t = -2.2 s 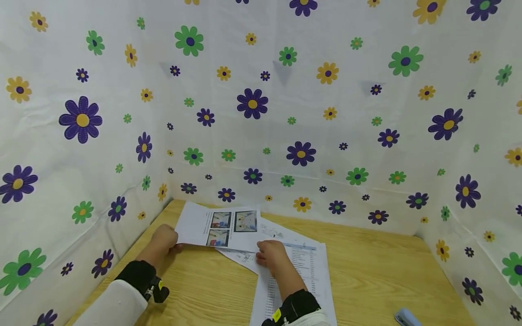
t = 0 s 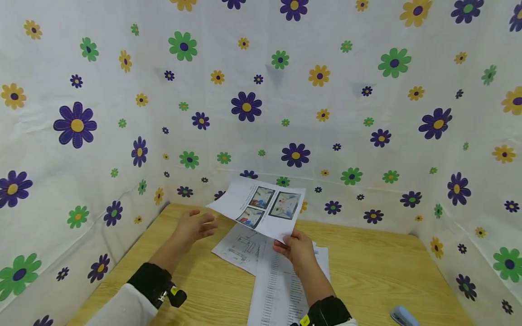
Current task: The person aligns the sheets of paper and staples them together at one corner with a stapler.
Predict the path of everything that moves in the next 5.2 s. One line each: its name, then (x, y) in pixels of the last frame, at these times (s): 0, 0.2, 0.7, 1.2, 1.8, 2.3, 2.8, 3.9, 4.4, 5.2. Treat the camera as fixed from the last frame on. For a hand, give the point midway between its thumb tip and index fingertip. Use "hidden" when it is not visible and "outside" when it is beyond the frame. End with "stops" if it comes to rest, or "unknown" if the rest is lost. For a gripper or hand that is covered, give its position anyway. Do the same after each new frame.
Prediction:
paper sheet with color photos: (257, 207) (259, 209) (246, 212) (252, 225) (265, 247) (281, 251) (294, 265) (292, 285) stops
left hand: (202, 210) (222, 215) (227, 219) (221, 221) (237, 234) (244, 235) (254, 247) (253, 266) stops
right hand: (275, 229) (274, 229) (264, 238) (288, 223) (285, 232) (301, 239) (314, 253) (314, 273) stops

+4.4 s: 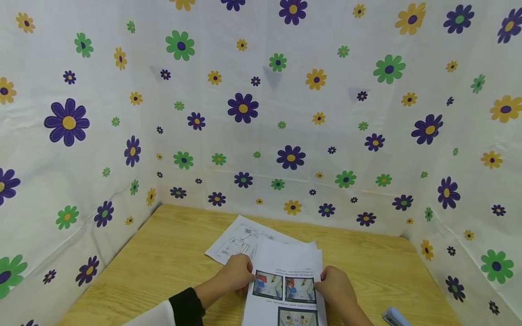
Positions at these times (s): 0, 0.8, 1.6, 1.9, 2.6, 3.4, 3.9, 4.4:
paper sheet with color photos: (285, 289) (285, 292) (293, 293) stops
paper sheet with technical drawing: (250, 243) (250, 243) (250, 243) (250, 243) (250, 243) (218, 256) (226, 254) (230, 242)
left hand: (247, 269) (243, 270) (254, 273) (257, 275) (242, 269) (216, 246) (220, 249) (214, 237)
right hand: (308, 277) (310, 276) (315, 277) (319, 280) (312, 273) (273, 243) (269, 243) (269, 230)

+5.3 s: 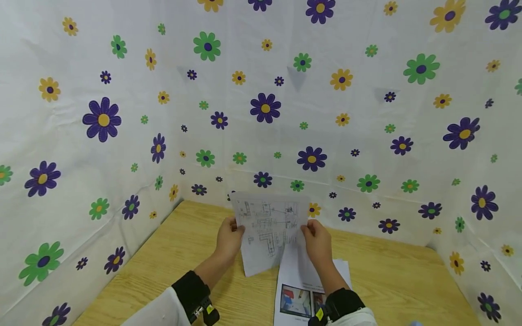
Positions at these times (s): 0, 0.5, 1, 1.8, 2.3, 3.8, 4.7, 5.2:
paper sheet with technical drawing: (269, 228) (280, 222) (298, 225) (315, 263) (317, 282) (315, 296) stops
left hand: (235, 218) (243, 204) (258, 213) (275, 247) (275, 273) (269, 282) (274, 277) (272, 275)
right hand: (292, 221) (303, 213) (322, 221) (340, 257) (341, 284) (342, 294) stops

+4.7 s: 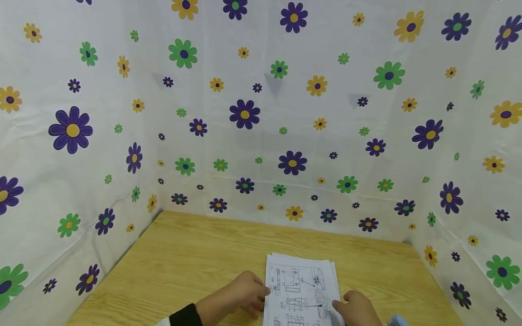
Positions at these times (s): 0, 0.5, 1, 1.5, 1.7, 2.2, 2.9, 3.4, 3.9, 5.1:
paper sheet with technical drawing: (302, 299) (299, 298) (297, 291) (289, 267) (289, 253) (287, 252) (290, 243) (292, 242) (290, 247) (283, 281)
left hand: (259, 283) (257, 281) (255, 277) (247, 240) (247, 223) (248, 235) (250, 238) (251, 242) (250, 251) (247, 270)
right hand: (327, 295) (323, 295) (318, 286) (312, 255) (313, 243) (303, 249) (307, 250) (307, 253) (306, 261) (304, 284)

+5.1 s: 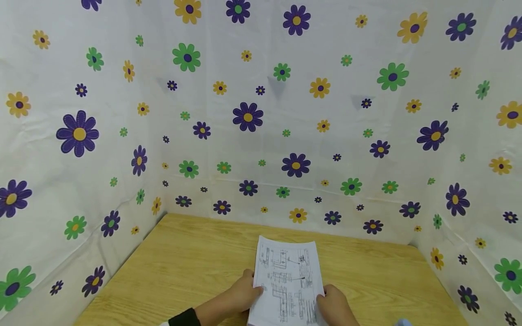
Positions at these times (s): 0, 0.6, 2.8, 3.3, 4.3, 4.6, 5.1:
light blue stapler: (404, 323) (404, 323) hidden (332, 318) (335, 316) (326, 318) outside
left hand: (251, 272) (253, 282) (281, 316) (284, 324) (286, 323) outside outside

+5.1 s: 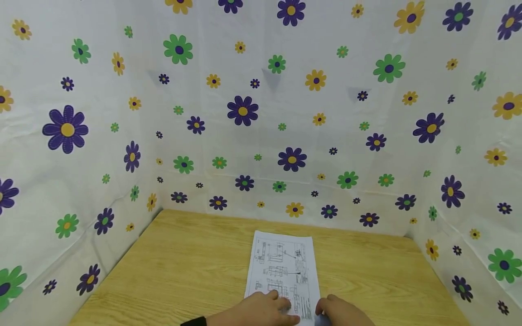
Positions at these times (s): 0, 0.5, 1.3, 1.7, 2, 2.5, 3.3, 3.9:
light blue stapler: (322, 321) (322, 320) hidden hidden hidden hidden (312, 309) (336, 309)
left hand: (284, 322) (284, 320) (280, 317) (263, 304) stops
right hand: (302, 317) (296, 300) (276, 285) (274, 286) (275, 288) (277, 285) (291, 298) (316, 302)

